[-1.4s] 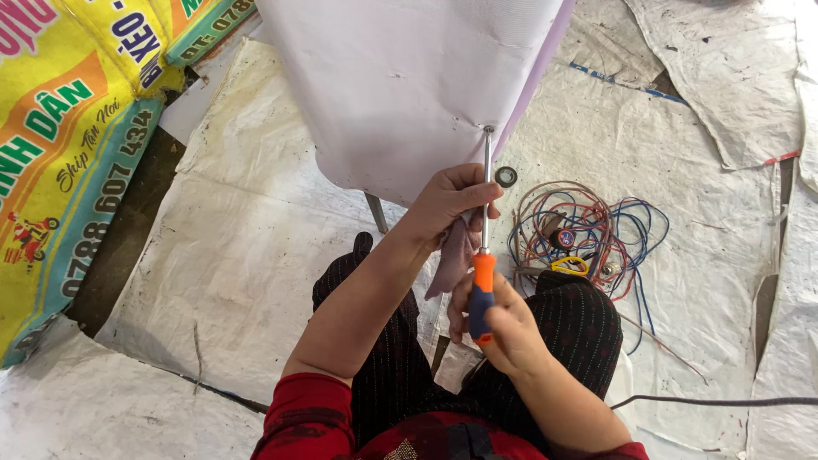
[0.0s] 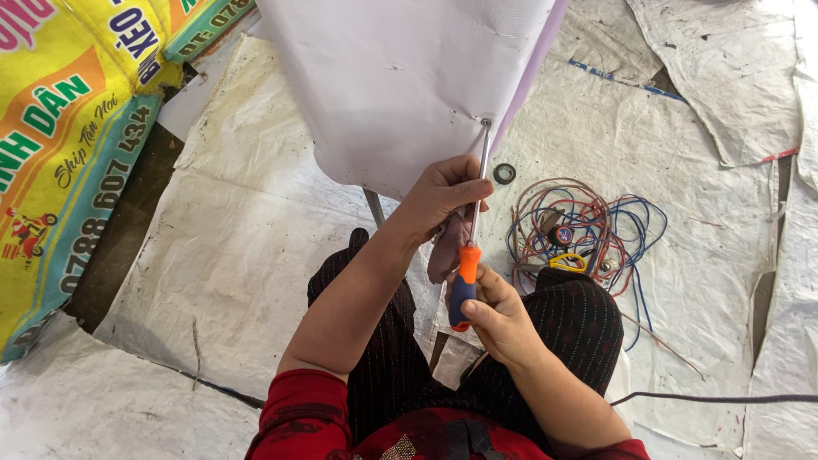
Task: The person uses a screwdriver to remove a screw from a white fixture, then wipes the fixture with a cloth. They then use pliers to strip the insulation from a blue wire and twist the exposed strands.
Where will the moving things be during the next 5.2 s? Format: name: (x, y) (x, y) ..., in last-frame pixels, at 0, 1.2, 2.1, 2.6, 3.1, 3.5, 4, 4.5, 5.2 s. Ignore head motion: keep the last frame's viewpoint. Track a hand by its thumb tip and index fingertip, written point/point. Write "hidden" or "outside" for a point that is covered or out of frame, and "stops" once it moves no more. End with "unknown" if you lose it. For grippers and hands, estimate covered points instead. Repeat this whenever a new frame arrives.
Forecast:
orange and blue screwdriver: (472, 247) (474, 249) (470, 243) (437, 280) (434, 289) (442, 285) stops
grey-brown cloth: (445, 249) (448, 250) (445, 245) (411, 273) (419, 278) (429, 278) stops
left hand: (490, 183)/(479, 189) (478, 177)/(483, 186) (476, 174)/(482, 185) (453, 212)/(453, 212) (434, 229)/(437, 220) (443, 227)/(448, 220) (444, 226)/(449, 219) (442, 224)/(448, 223) (444, 225)/(448, 228)
right hand: (465, 305)/(462, 278) (504, 316)/(470, 277) (482, 305)/(457, 279) (433, 328)/(430, 309) (430, 327)/(434, 313) (439, 320)/(442, 309) (441, 320)/(445, 309) (457, 309)/(449, 304) (452, 307)/(445, 300)

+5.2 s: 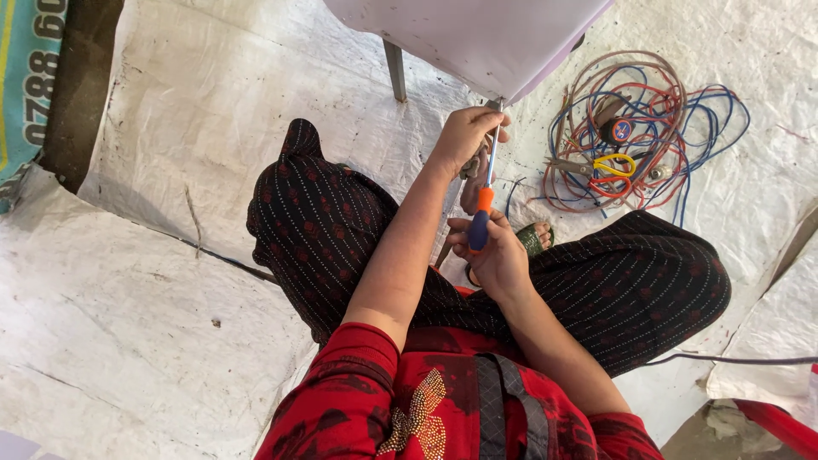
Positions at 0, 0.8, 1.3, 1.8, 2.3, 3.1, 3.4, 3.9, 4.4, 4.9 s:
orange and blue screwdriver: (487, 187) (487, 188) (485, 187) (480, 183) (467, 181) (467, 182) (471, 183) (471, 182) (478, 184) (439, 162)
grey-brown cloth: (473, 179) (476, 176) (478, 171) (476, 164) (476, 167) (472, 165) (472, 166) (474, 165) (477, 166) (431, 140)
left hand: (501, 115)/(504, 119) (497, 115)/(501, 115) (507, 116)/(496, 113) (494, 110)/(499, 111) (494, 107)/(491, 113) (495, 115)/(491, 117) (491, 112)/(496, 118) (497, 115)/(492, 117) (499, 111)/(498, 115) (431, 77)/(438, 75)
right hand: (492, 220)/(485, 210) (504, 215)/(487, 209) (486, 218)/(476, 212) (490, 208)/(466, 208) (460, 222)/(463, 209) (467, 220)/(467, 204) (477, 220)/(471, 203) (467, 221)/(471, 204) (470, 218)/(463, 204) (429, 202)/(442, 175)

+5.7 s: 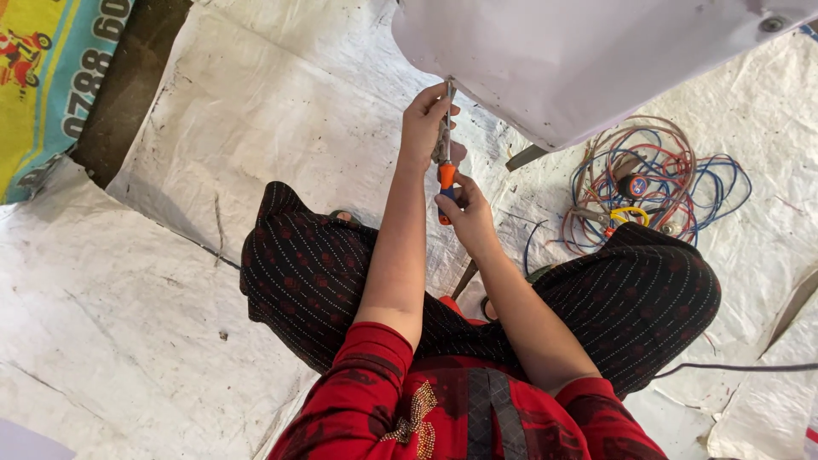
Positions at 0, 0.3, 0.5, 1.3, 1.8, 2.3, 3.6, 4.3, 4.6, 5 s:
left hand: (447, 103)/(451, 89) (449, 102)/(452, 86) (449, 101)/(451, 84) (443, 100)/(448, 99) (453, 99)/(443, 103) (453, 103)/(447, 97) (454, 106)/(450, 97) (453, 105)/(449, 96) (452, 101)/(448, 93) (445, 102)/(449, 107)
right hand: (439, 200)/(449, 175) (439, 198)/(448, 175) (438, 196)/(446, 175) (445, 187)/(439, 175) (440, 187)/(443, 185) (438, 187)/(433, 188) stops

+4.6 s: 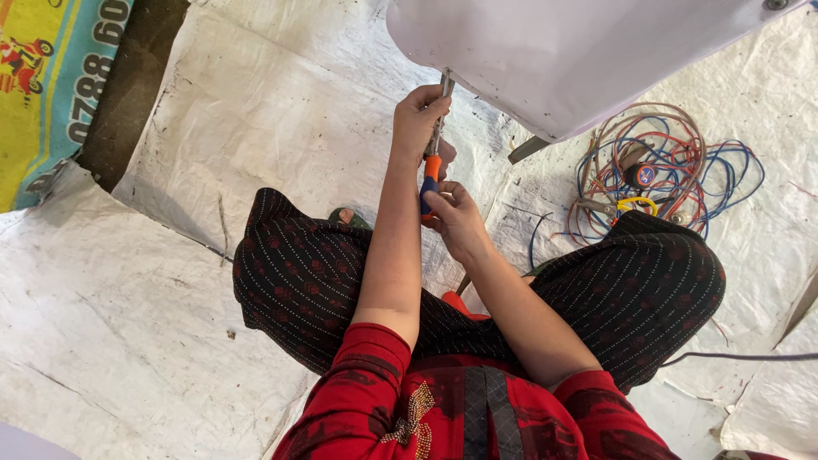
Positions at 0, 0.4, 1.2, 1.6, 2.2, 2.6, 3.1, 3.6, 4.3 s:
left hand: (448, 98)/(444, 91) (441, 100)/(445, 105) (447, 102)/(439, 105) (437, 99)/(440, 87) (437, 102)/(441, 82) (436, 103)/(439, 77) (434, 103)/(437, 76) (432, 105)/(437, 72) (438, 100)/(442, 109)

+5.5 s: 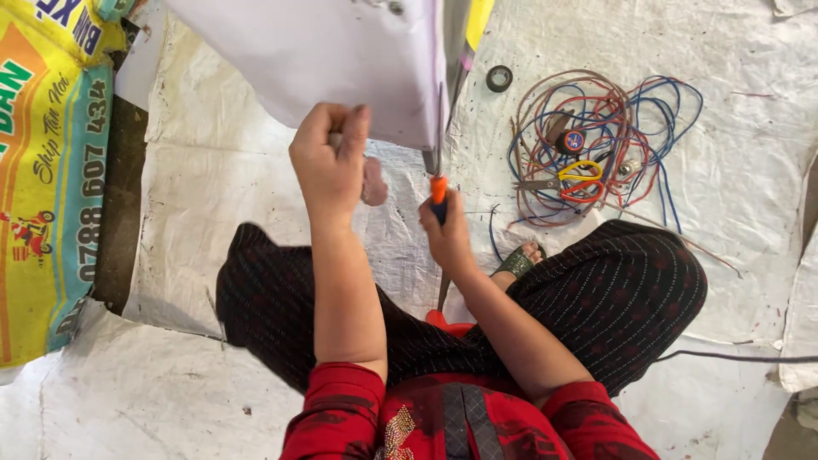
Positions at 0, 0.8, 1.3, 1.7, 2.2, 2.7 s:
orange and blue screwdriver: (438, 176) (512, 191) (487, 166) stops
grey-brown cloth: (371, 179) hidden hidden hidden (509, 164) outside
left hand: (367, 108)/(360, 129) (494, 175)/(480, 158) (516, 185)/(499, 163) (510, 173)/(497, 159) (494, 90)/(531, 72) outside
right hand: (422, 206)/(430, 197) (494, 201)/(511, 202) (604, 204)/(596, 174) outside (499, 199)/(509, 152) outside

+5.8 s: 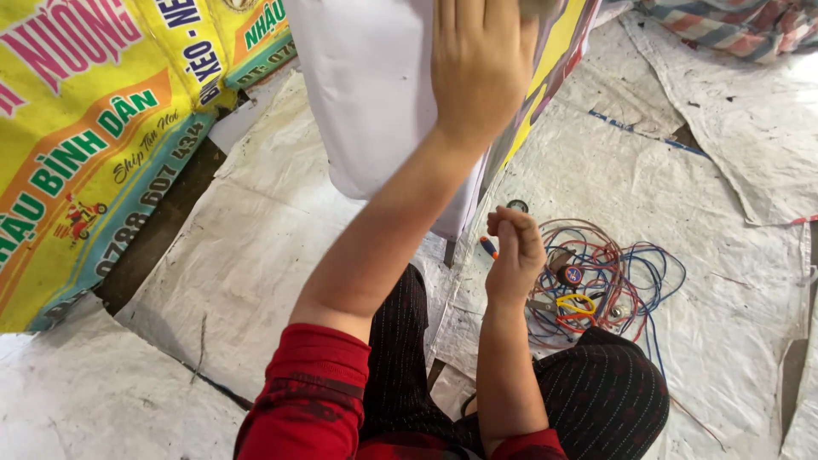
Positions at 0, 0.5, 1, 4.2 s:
grey-brown cloth: (539, 6) (472, 133) hidden (517, 216)
left hand: (528, 26)/outside (471, 135)/(451, 96) outside unknown
right hand: (505, 225)/(500, 213) (518, 231)/(516, 219) (517, 233)/(513, 221) (491, 230)/(512, 207)

